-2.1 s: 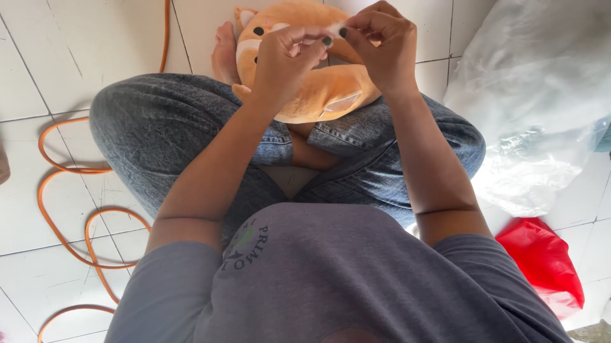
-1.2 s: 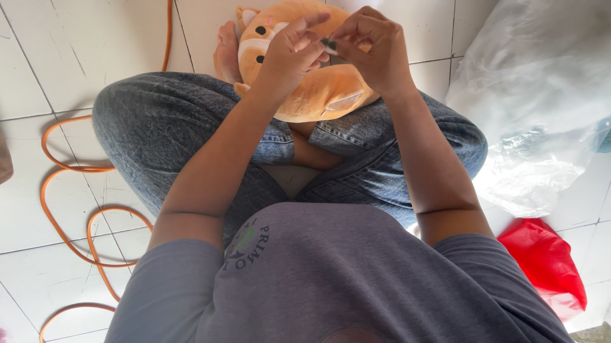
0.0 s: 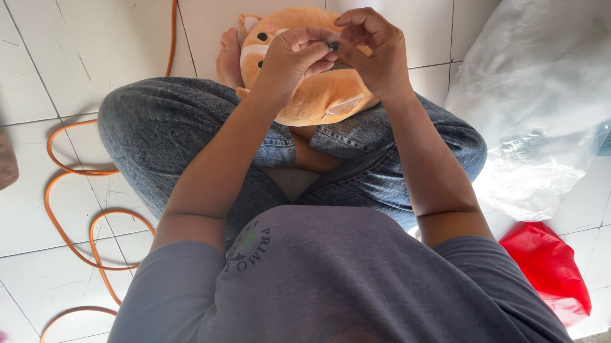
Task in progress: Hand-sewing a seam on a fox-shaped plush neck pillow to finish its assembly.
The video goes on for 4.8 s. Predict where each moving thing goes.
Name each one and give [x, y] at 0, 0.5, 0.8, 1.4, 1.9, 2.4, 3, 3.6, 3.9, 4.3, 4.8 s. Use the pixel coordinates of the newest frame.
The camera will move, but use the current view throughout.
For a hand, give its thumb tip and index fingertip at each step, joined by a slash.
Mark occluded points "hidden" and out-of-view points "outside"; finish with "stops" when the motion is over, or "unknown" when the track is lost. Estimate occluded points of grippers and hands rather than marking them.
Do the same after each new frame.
left hand: [328, 44]/[336, 39] [335, 47]/[338, 39] [334, 44]/[336, 40] [326, 40]/[335, 40] [326, 38]/[325, 27] [328, 52]/[332, 23] [321, 34]/[327, 21] [327, 42]/[329, 26] [329, 41]/[333, 27] [338, 46]/[335, 24] [327, 40]/[329, 38]
right hand: [331, 40]/[337, 27] [334, 36]/[340, 42] [339, 35]/[341, 46] [335, 42]/[330, 37] [330, 46]/[333, 49] [335, 47]/[339, 49] [337, 45]/[326, 29] [336, 38]/[338, 42] [335, 36]/[346, 38] [337, 36]/[340, 36] [341, 32]/[334, 41]

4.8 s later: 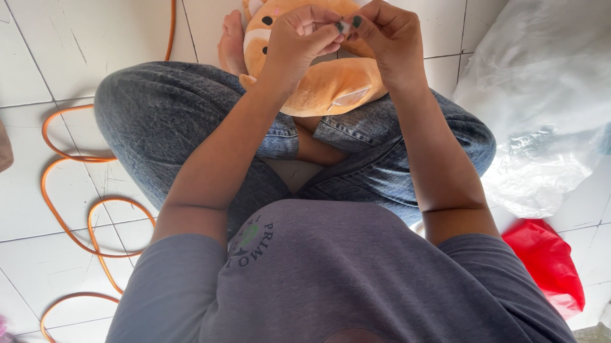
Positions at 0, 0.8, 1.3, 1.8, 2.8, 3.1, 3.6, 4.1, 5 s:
small white stuffing tuft: [347, 27] [341, 24] [339, 30] [364, 23] hidden hidden hidden hidden hidden
left hand: [338, 26]/[340, 24] [336, 24]/[334, 14] [334, 29]/[336, 14] [339, 43]/[349, 14] [305, 102]/[322, 62] [315, 105]/[325, 73] [318, 124]/[342, 55] [322, 100]/[333, 86] [323, 114]/[355, 85]
right hand: [354, 17]/[346, 27] [345, 23]/[342, 17] [342, 32]/[341, 15] [365, 22]/[363, 27] [327, 124]/[317, 94] [320, 123]/[318, 119] [336, 115]/[335, 103] [322, 124]/[345, 87] [379, 58]/[378, 49]

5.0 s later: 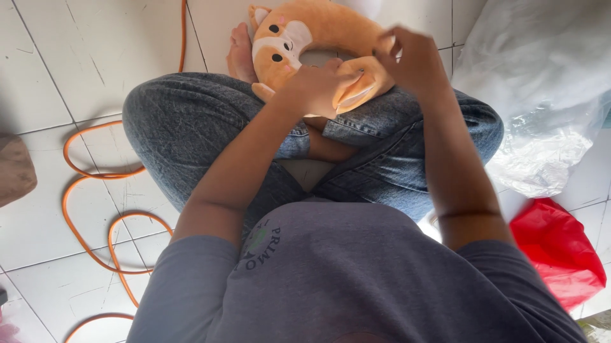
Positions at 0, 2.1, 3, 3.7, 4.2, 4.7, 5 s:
small white stuffing tuft: hidden hidden [337, 17] [331, 11] [339, 18] [346, 7] [332, 4]
large white stuffing clump: [366, 7] outside outside stops
left hand: [331, 109]/[358, 80] outside [327, 14]/[336, 17] [320, 10]/[328, 14] [325, 6]/[337, 8] [332, 13]/[335, 8] [328, 8]/[334, 5]
right hand: [379, 52]/[378, 44] outside [353, 23]/[354, 1] [357, 23]/outside [350, 17]/[351, 21] [360, 6]/outside [342, 25]/outside

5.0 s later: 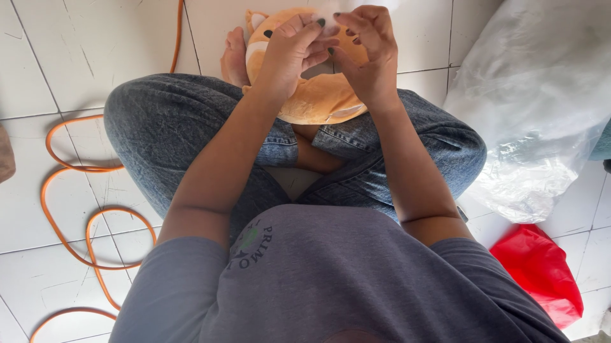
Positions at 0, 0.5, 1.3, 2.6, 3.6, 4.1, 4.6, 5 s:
small white stuffing tuft: [327, 23] [336, 28] [333, 26] [340, 27] [340, 33] [342, 32] [348, 24] [338, 30]
left hand: [322, 26]/[329, 23] [328, 28]/[327, 17] [326, 29]/[331, 21] [329, 21]/[326, 7] [337, 36]/[348, 19] [334, 39]/[350, 21] [330, 27]/[348, 36] [337, 32]/[342, 27]
right hand: [335, 44]/[339, 17] [341, 35]/[337, 34] [341, 36]/[344, 16] [351, 26]/[350, 24] [341, 34]/[340, 34] [347, 34]/[342, 18] [359, 25]/[352, 22] [343, 34]/[340, 34]

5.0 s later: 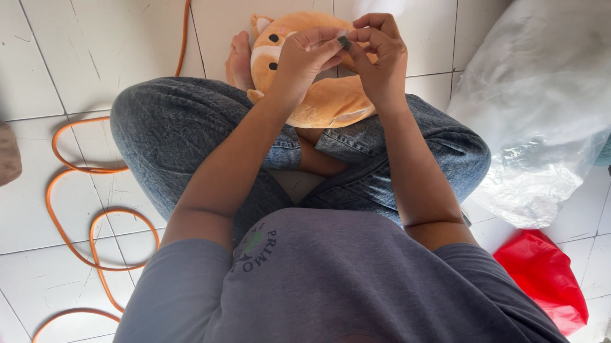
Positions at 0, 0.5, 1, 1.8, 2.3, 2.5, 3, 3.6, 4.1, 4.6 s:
small white stuffing tuft: [343, 36] [350, 41] [348, 42] [343, 43] [347, 40] [343, 40] [343, 50] [345, 47] [344, 50] [352, 39]
left hand: [342, 39]/[347, 33] [349, 46]/[353, 41] [342, 43]/[350, 41] [341, 42]/[350, 34] [338, 43]/[345, 33] [339, 40]/[345, 29] [338, 44]/[344, 33] [338, 45]/[347, 25] [336, 46]/[352, 20] [350, 44]/[354, 35]
right hand: [348, 40]/[345, 40] [354, 42]/[354, 37] [355, 39]/[349, 26] [344, 44]/[346, 50] [348, 42]/[355, 33] [361, 44]/[356, 17] [346, 45]/[346, 47] [345, 46]/[354, 45] [347, 50]/[348, 54] [354, 41]/[355, 44]

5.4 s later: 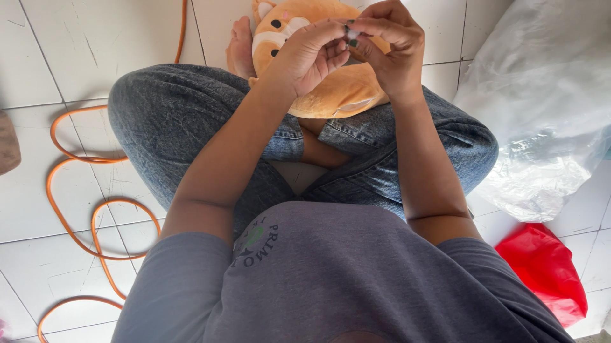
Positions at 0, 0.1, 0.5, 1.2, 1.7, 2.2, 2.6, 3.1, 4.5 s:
small white stuffing tuft: [351, 33] [352, 33] [356, 28] [346, 30] [367, 23] hidden hidden hidden hidden
left hand: [347, 29]/[353, 25] [348, 30]/[355, 24] [348, 28]/[352, 8] [341, 29]/[342, 14] [332, 72]/[342, 31] [299, 106]/[316, 72] [294, 114]/[307, 82] [296, 113]/[304, 85] [360, 83]/[343, 56]
right hand: [350, 34]/[350, 24] [352, 29]/[353, 26] [356, 27]/[361, 30] [353, 27]/[348, 21] [367, 22]/[370, 35] [342, 98]/[339, 99] [339, 85]/[351, 72] [345, 82]/[335, 67] [345, 14]/[365, 3]

